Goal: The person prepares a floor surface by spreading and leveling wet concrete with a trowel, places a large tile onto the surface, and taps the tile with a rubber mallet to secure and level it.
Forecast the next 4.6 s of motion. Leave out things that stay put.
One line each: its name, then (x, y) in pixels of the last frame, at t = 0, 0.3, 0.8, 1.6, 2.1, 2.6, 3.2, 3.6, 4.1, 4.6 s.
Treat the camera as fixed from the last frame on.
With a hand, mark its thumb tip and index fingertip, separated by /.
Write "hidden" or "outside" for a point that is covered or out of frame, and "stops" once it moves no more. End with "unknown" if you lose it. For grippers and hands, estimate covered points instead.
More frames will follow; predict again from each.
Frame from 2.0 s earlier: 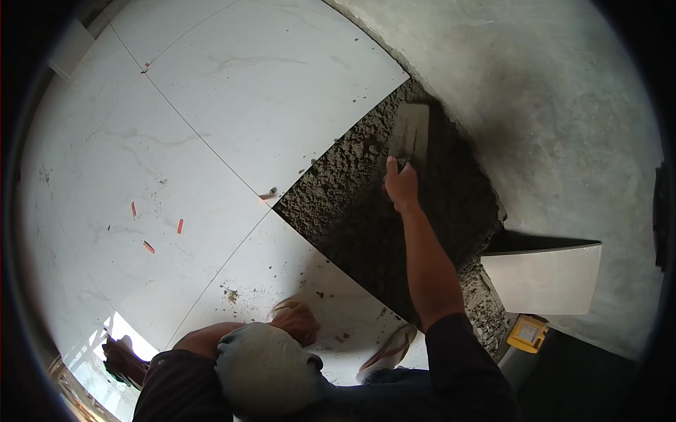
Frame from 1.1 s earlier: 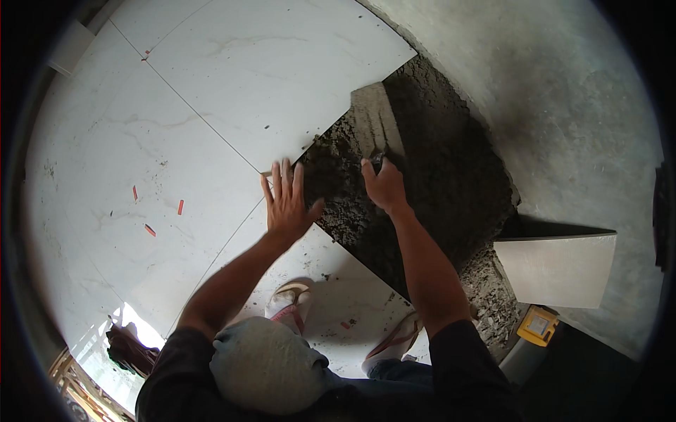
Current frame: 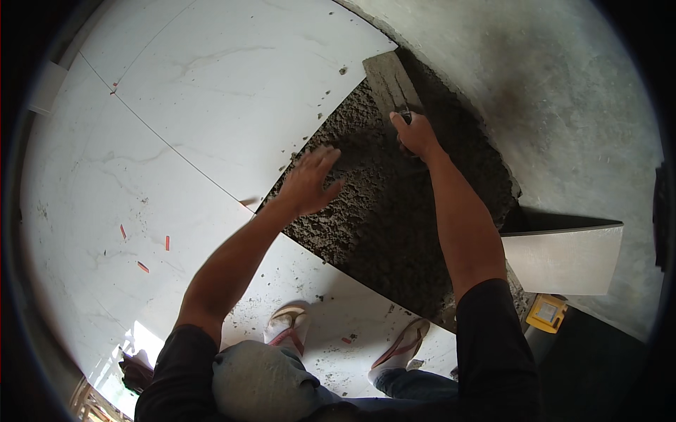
rectangular steel trowel: (399, 102) (387, 94) (336, 177) (348, 215) (449, 190) (433, 171) (356, 190) (340, 207) (334, 203) (326, 217)
left hand: (338, 182)/(334, 150) (323, 286)/(326, 271) (225, 205)/(208, 191) (266, 180)/(266, 167) (292, 176)/(288, 158) (308, 227)/(304, 206) (297, 268)/(295, 250) (287, 234)/(256, 210) (255, 209)/(250, 190) (245, 197)/(239, 186)
right hand: (392, 118)/(400, 127) (382, 120)/(398, 112) (346, 210)/(361, 206) (343, 241)/(356, 241) (429, 196)/(429, 208) (422, 182)/(428, 191) (349, 220)/(366, 214) (335, 240)/(353, 230) (338, 239)/(356, 226) (332, 248)/(346, 236)

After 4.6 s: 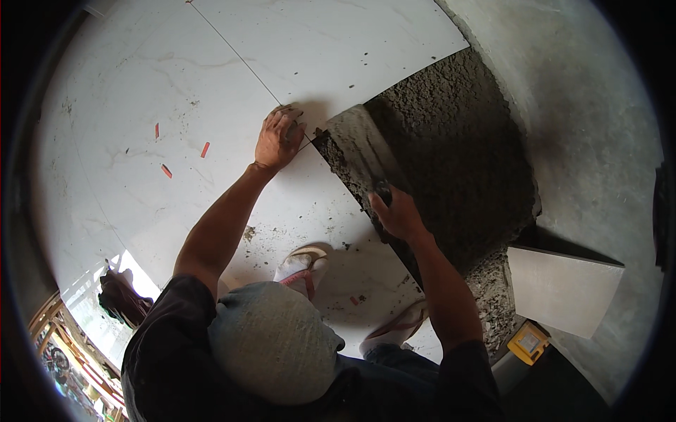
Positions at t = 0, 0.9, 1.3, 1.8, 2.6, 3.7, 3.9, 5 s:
rectangular steel trowel: (374, 169) (389, 169) (382, 168) (383, 169) (368, 180) (395, 227) (343, 198) (458, 96)
left hand: (302, 127)/(301, 114) (327, 146)/(319, 130) (330, 160)/(327, 152) (317, 155)/(313, 140) (311, 233)/(314, 217) (385, 160)/(383, 150) (409, 299)/(421, 289) (320, 285)/(328, 281)
right hand: (373, 198)/(385, 194) (386, 200)/(405, 190) (378, 199)/(396, 192) (378, 203)/(395, 196) (375, 205)/(394, 201) (389, 240)/(398, 241) (351, 230)/(366, 224) (447, 111)/(460, 115)

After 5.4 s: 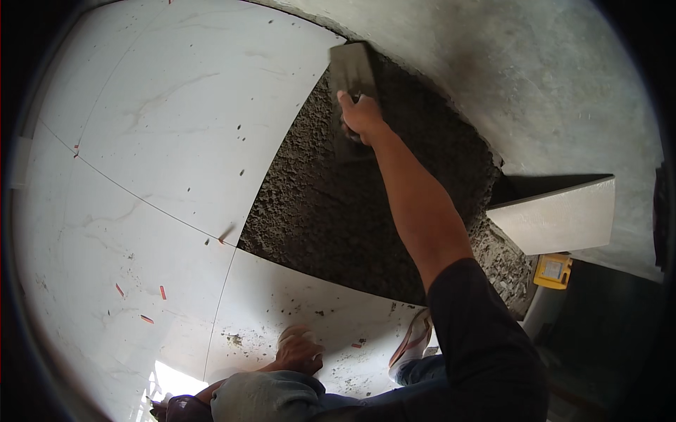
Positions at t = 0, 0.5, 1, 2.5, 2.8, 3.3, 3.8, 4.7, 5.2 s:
rectangular steel trowel: (354, 97) (412, 145) (381, 113) (377, 136) (363, 126) (339, 165) (357, 131) (321, 222) (311, 223)
left hand: (315, 353)/(318, 348) (315, 353)/(319, 348) (315, 354)/(318, 349) (315, 353)/(317, 347) (317, 354)/(319, 348) (318, 349)/(319, 344) (318, 344)/(319, 340) (259, 231)/(254, 213) (259, 263)/(247, 242)
right hand: (339, 96)/(357, 100) (408, 123)/(405, 137) (373, 104)/(388, 111) (383, 165)/(392, 151) (361, 157)/(373, 148) (341, 204)/(354, 193) (349, 160)/(363, 152) (332, 255)/(343, 240) (329, 265)/(341, 251)

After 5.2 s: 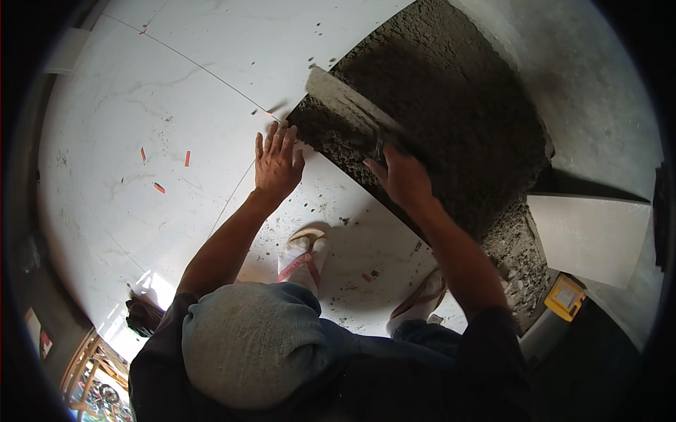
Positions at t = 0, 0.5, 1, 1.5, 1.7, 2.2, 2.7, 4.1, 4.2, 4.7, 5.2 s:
rectangular steel trowel: (364, 121) (367, 123) (414, 171) (525, 114) (494, 132) (464, 142) (424, 182) (409, 138) (421, 143) (420, 163) (430, 199)
left hand: (298, 152)/(293, 126) (324, 207)/(333, 187) (355, 200)/(354, 169) (389, 233)/(413, 208) (406, 214)/(425, 181) (315, 289)/(312, 273) outside/(278, 398) outside outside/(247, 421) outside/(248, 416) outside/(234, 409)
right hand: (370, 167)/(386, 160) (398, 153)/(399, 139) (431, 210)/(435, 195) (514, 131)/(519, 130) (490, 162)/(495, 157) (461, 179)/(467, 175) (439, 211)/(442, 192) (433, 159)/(433, 147) (442, 161)/(444, 149) (446, 180)/(446, 169) (458, 219)/(456, 206)

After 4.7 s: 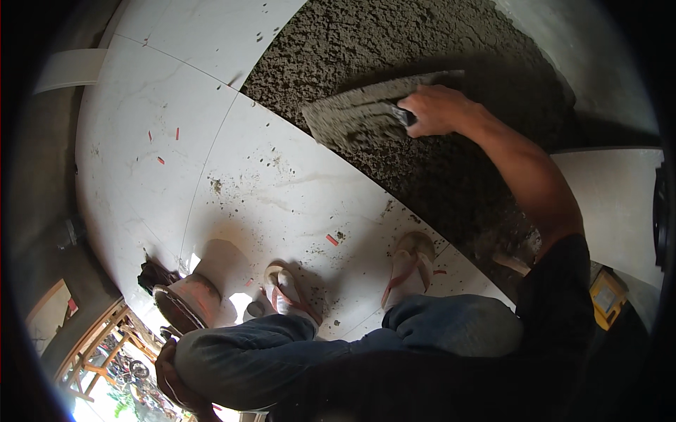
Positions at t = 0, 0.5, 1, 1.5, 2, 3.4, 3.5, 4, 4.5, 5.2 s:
rectangular steel trowel: (382, 108) (407, 151) (426, 190) (380, 168) (345, 190) (330, 226) stops
orange mortar bucket with wire handle: hidden hidden hidden (249, 370) (259, 364) (171, 354) (341, 372) (546, 224) (545, 208) (583, 153)
left hand: (161, 364)/(172, 347) (154, 360)/(164, 338) (159, 348)/(171, 329) (173, 357)/(174, 354) (224, 380)/(227, 387) unknown
right hand: (414, 122)/(415, 111) (443, 174)/(441, 158) (436, 224)/(444, 210) (390, 200)/(402, 180) (354, 222)/(370, 206) (345, 273)/(338, 275) (348, 236)/(325, 253) (543, 218)/(538, 182) (576, 260)/(580, 230) (557, 270)/(584, 249)

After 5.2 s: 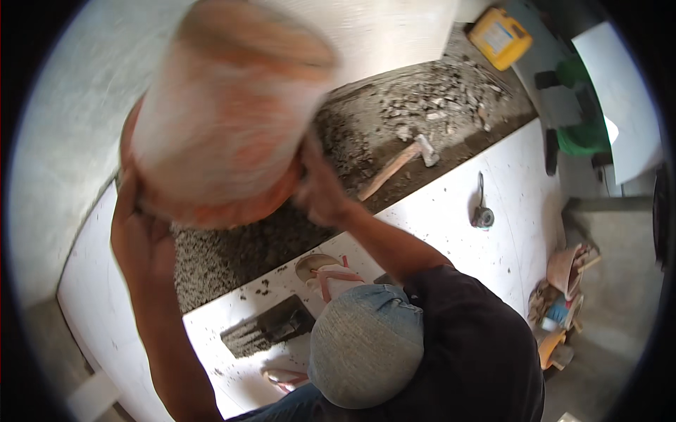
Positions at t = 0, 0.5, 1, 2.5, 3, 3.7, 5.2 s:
orange mortar bucket with wire handle: (225, 118) (343, 77) (203, 202) hidden hidden hidden hidden
large tile with beige ribbed back: (375, 34) (375, 34) (375, 34) (375, 34) (375, 34) outside (389, 16)
left hand: (130, 173)/(144, 158) (181, 177)/(212, 173) (160, 272)/(154, 246) (221, 405)/(223, 405) (152, 399)/(153, 400) outside/(210, 6) outside
right hand: (294, 182)/(304, 125) (381, 124)/(383, 117) (261, 198)/(265, 202) (374, 118)/(391, 112) (435, 70)/(442, 75) outside (476, 37)/(482, 37)

